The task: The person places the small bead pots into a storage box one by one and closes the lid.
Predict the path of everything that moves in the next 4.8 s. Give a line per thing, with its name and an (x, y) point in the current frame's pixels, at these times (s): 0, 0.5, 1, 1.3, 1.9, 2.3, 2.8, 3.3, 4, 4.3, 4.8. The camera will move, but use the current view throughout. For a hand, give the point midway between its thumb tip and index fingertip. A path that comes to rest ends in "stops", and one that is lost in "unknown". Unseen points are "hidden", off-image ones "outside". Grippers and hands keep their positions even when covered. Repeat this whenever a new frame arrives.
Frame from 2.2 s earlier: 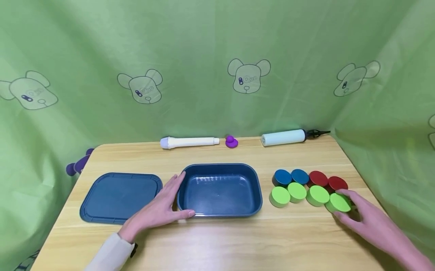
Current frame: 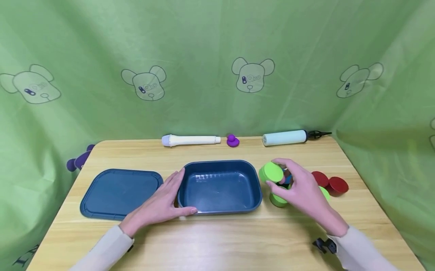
green round bead pot: (271, 173) (245, 172) (222, 181) (212, 181) (204, 179) (199, 181) (195, 180) stops
right hand: (280, 172) (252, 172) (230, 180) (220, 180) (211, 178) (209, 179) (209, 177) (210, 176) (226, 176) (242, 176) (258, 182)

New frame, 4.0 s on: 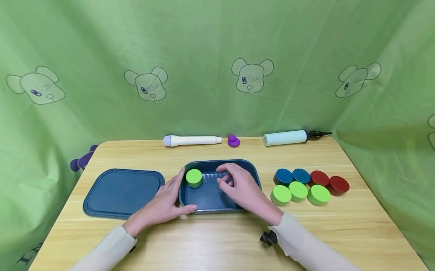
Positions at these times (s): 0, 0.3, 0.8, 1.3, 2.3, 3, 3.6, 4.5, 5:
green round bead pot: (319, 195) (319, 195) (319, 195) (319, 195) (319, 195) (319, 194) (320, 197) (320, 191) (307, 187)
right hand: (227, 175) (242, 174) (258, 181) (286, 180) (323, 186) (322, 190) (325, 193) (326, 187) (315, 184)

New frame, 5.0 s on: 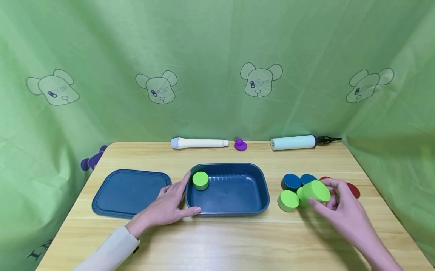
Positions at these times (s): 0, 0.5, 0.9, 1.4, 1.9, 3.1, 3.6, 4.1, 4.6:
green round bead pot: (317, 193) (299, 186) (287, 179) (275, 172) (257, 167) (224, 174) (216, 176) (217, 177) (217, 180)
right hand: (324, 189) (307, 183) (296, 177) (283, 170) (265, 166) (233, 173) (226, 174) (226, 176) (226, 179)

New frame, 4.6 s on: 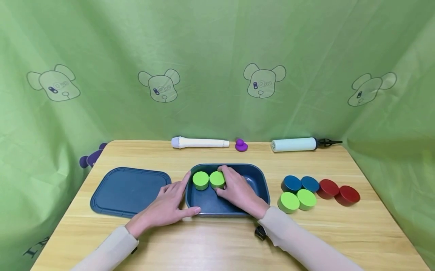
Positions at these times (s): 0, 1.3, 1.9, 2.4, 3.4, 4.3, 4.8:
right hand: (226, 179) (233, 178) (243, 175) (255, 175) (292, 179) (313, 192) (312, 195)

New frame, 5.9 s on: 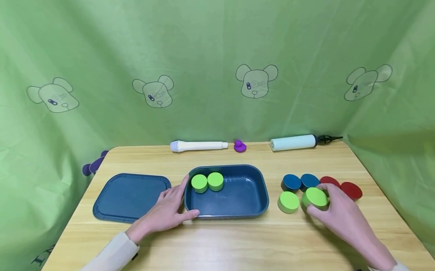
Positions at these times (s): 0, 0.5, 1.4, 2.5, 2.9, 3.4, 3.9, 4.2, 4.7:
green round bead pot: (315, 199) (309, 190) (288, 181) (258, 177) (249, 178) (240, 178) (234, 179) stops
right hand: (320, 196) (315, 189) (295, 179) (267, 176) (258, 176) (250, 175) (244, 176) stops

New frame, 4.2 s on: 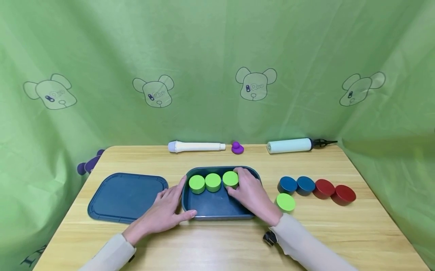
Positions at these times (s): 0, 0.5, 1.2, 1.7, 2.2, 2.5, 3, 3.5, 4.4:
right hand: (241, 177) (240, 178) (239, 179) (240, 177) (245, 179) (254, 178) (268, 180) (283, 187) (291, 200)

